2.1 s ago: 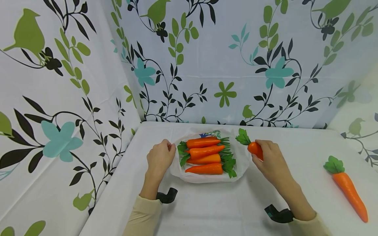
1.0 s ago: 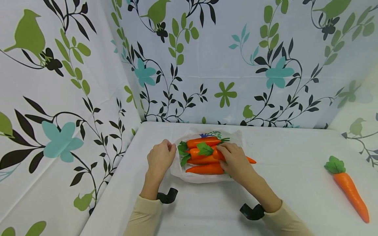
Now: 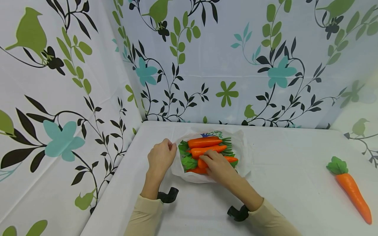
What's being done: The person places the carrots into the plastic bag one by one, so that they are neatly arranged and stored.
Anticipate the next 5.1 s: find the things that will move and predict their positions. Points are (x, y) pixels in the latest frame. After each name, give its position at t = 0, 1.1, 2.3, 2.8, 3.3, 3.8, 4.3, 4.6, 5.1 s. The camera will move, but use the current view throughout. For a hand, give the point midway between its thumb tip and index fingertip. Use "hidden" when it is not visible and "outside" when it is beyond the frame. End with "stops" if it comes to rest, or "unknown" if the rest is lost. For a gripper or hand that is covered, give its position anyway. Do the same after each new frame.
right hand: (199, 163) (204, 162) (231, 154) (248, 150) (266, 148) (287, 148) (307, 149) (316, 152) (328, 159)

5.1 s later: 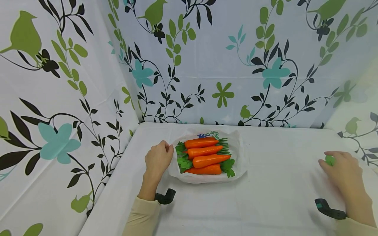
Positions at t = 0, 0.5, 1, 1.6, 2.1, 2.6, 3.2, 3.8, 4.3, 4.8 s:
orange toy carrot with green leaves: (331, 161) (332, 164) (334, 171) (332, 189) (320, 182) (307, 175) (293, 172) (288, 157) (277, 151) (259, 146)
right hand: (321, 157) (328, 165) (328, 172) (327, 174) unknown

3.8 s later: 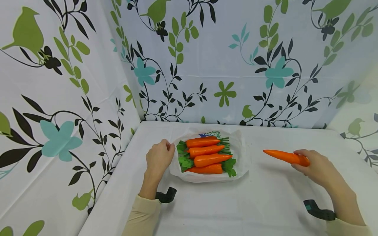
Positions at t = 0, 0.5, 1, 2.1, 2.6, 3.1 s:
orange toy carrot with green leaves: (290, 157) (280, 151) (261, 146) (213, 148) (208, 149) (206, 151)
right hand: (289, 161) (278, 154) (260, 148) (216, 148) (208, 149) (207, 151)

